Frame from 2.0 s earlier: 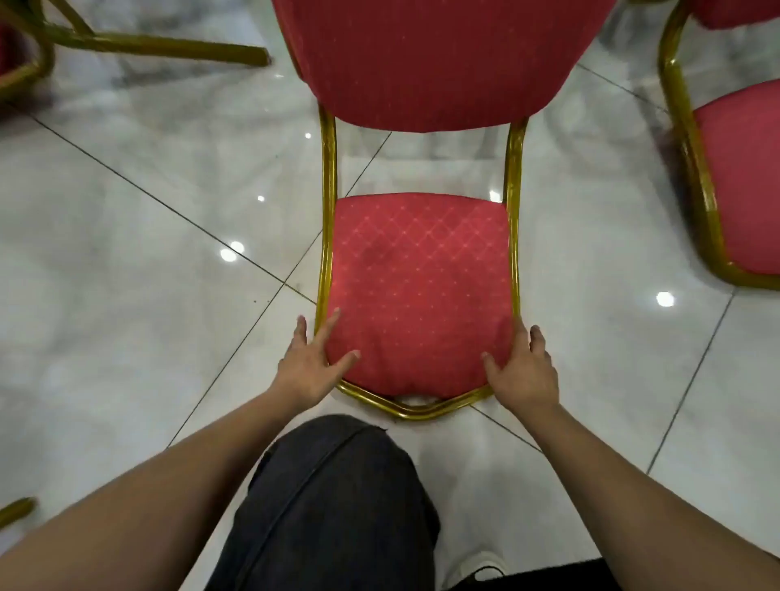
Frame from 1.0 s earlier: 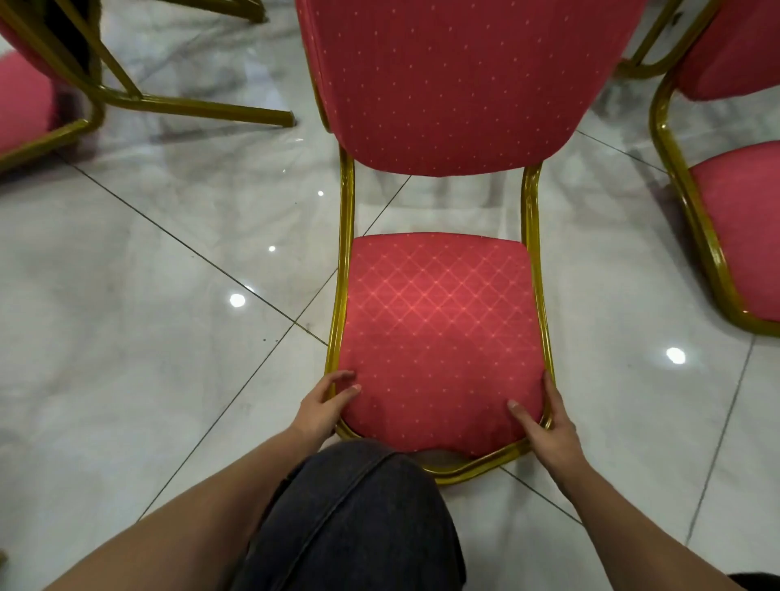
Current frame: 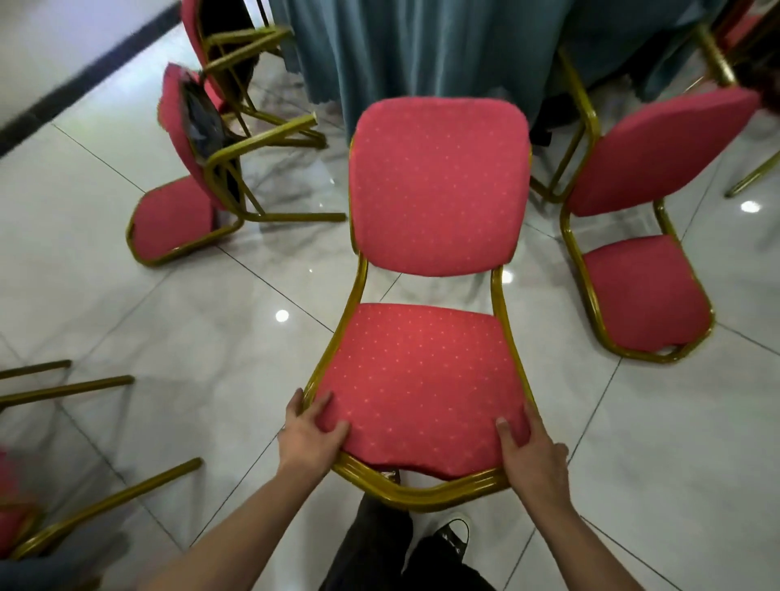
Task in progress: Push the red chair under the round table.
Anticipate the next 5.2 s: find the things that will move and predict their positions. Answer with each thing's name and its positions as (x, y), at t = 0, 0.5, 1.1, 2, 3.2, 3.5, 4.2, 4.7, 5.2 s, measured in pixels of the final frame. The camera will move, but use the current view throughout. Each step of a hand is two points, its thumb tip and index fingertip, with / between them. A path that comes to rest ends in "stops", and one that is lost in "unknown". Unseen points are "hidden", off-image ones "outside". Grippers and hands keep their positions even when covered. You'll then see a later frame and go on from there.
red banquet chair with gold frame: (431, 286) (433, 308) (439, 260) (437, 226) (432, 174) (431, 159) (434, 122) (435, 113) (434, 104)
left hand: (349, 418)/(329, 391) (328, 451)/(322, 420) (360, 279)/(365, 271) (391, 42)/(387, 22) outside outside outside outside outside
right hand: (502, 412)/(529, 396) (570, 428)/(577, 412) (601, 319)/(602, 274) (551, 79)/(558, 62) outside outside outside outside outside

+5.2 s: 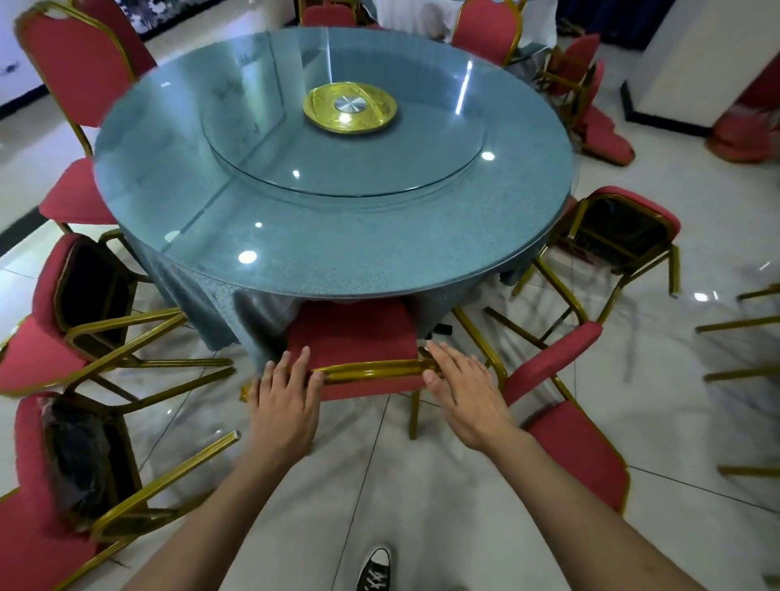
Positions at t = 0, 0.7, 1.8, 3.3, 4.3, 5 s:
red banquet chair with gold frame: (353, 356) (242, 369) stops
red banquet chair with gold frame: (548, 396) (548, 396) (548, 396) (548, 396) (541, 416) (579, 416)
left hand: (322, 384)/(313, 353) (550, 450)/(525, 384) outside (703, 467)/(668, 449) (576, 489)/(554, 480) (625, 502)/(601, 489)
right hand: (430, 369)/(430, 340) (678, 454)/(666, 397) outside (721, 424)/(699, 402) (613, 463)/(608, 437) (668, 452)/(657, 433)

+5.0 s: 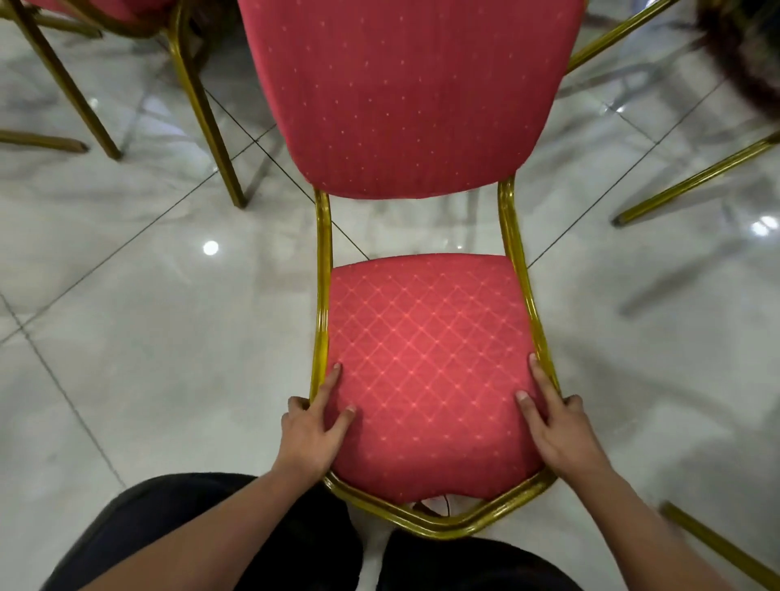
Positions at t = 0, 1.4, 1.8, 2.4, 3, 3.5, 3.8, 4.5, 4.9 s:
red banquet chair with gold frame: (420, 258) hidden hidden hidden hidden hidden hidden hidden (379, 14)

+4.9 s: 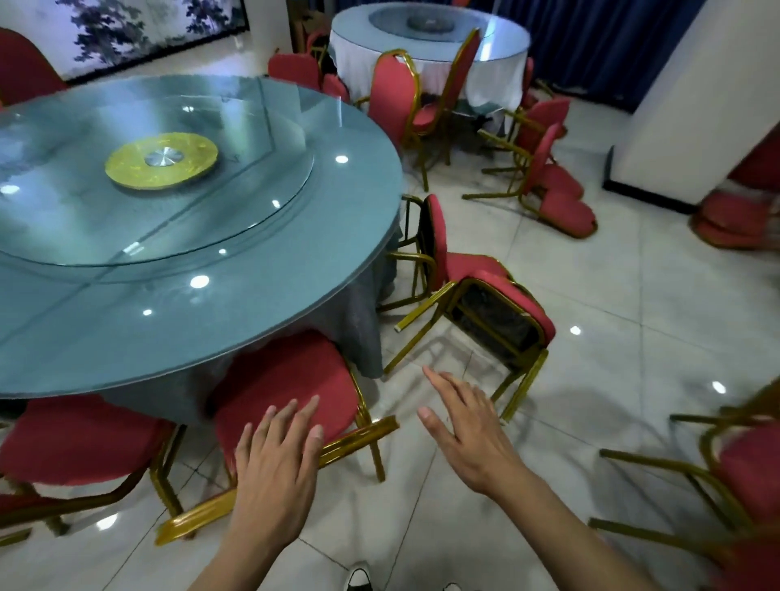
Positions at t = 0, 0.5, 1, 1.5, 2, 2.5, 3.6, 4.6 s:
left hand: (313, 428)/(318, 391) (491, 375)/(475, 345) (679, 330)/(643, 308) (700, 236)/(673, 227) (717, 183)/(697, 177) (759, 150)/(739, 140) (644, 97)/(622, 92) (638, 136)/(623, 146)
right hand: (427, 404)/(431, 365) (613, 386)/(608, 351) (767, 352)/(753, 327) (771, 255)/(752, 241) (759, 194)/(747, 183) outside/(774, 145) (658, 94)/(641, 89) (582, 129)/(564, 133)

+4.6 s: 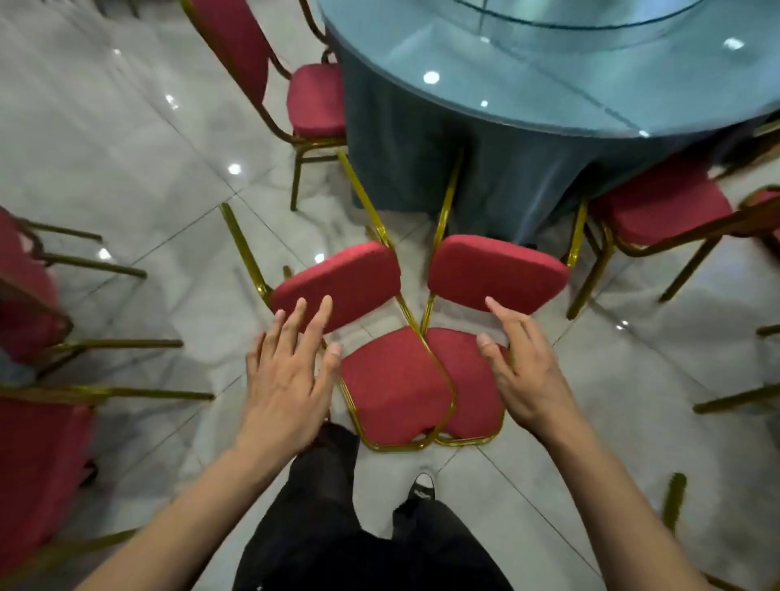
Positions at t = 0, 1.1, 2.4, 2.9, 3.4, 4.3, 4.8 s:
red banquet chair with gold frame: (363, 329) (377, 350) (366, 363) (342, 366) (330, 355) (294, 280) (285, 252)
left hand: (332, 347)/(328, 301) (369, 423)/(361, 410) (345, 441)/(327, 426) (298, 460)/(282, 443) (238, 445)/(240, 438) (229, 283)/(238, 261) (224, 243)/(239, 225)
right hand: (482, 336)/(487, 301) (437, 395)/(439, 376) (424, 411)/(432, 389) (404, 411)/(417, 388) (386, 405)/(404, 387) (320, 292)/(329, 272) (309, 264)/(324, 260)

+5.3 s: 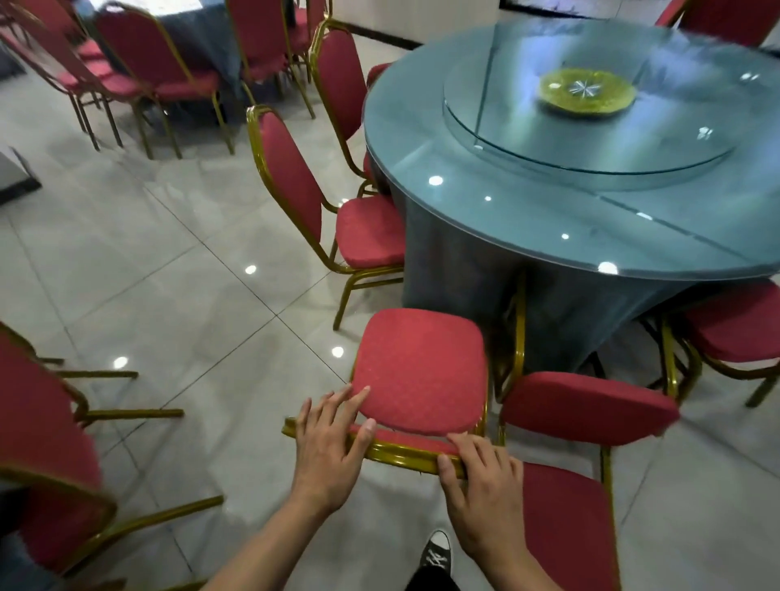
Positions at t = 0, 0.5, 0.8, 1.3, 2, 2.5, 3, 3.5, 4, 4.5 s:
red banquet chair with gold frame: (412, 405) (406, 374) (410, 347) (414, 309) (415, 292) stops
left hand: (366, 417)/(366, 388) (340, 334)/(346, 316) (341, 294)/(349, 279) (352, 247)/(361, 236) (363, 235)/(368, 224) (381, 249)/(395, 237) (452, 343)/(472, 316) (587, 527)/(594, 461) (724, 561)/(704, 490) outside/(763, 455)
right hand: (447, 454)/(449, 441) (394, 394)/(404, 386) (376, 352)/(399, 336) (379, 291)/(407, 276) (390, 272)/(421, 254) (430, 303)/(469, 280) (546, 438)/(597, 399) outside outside outside

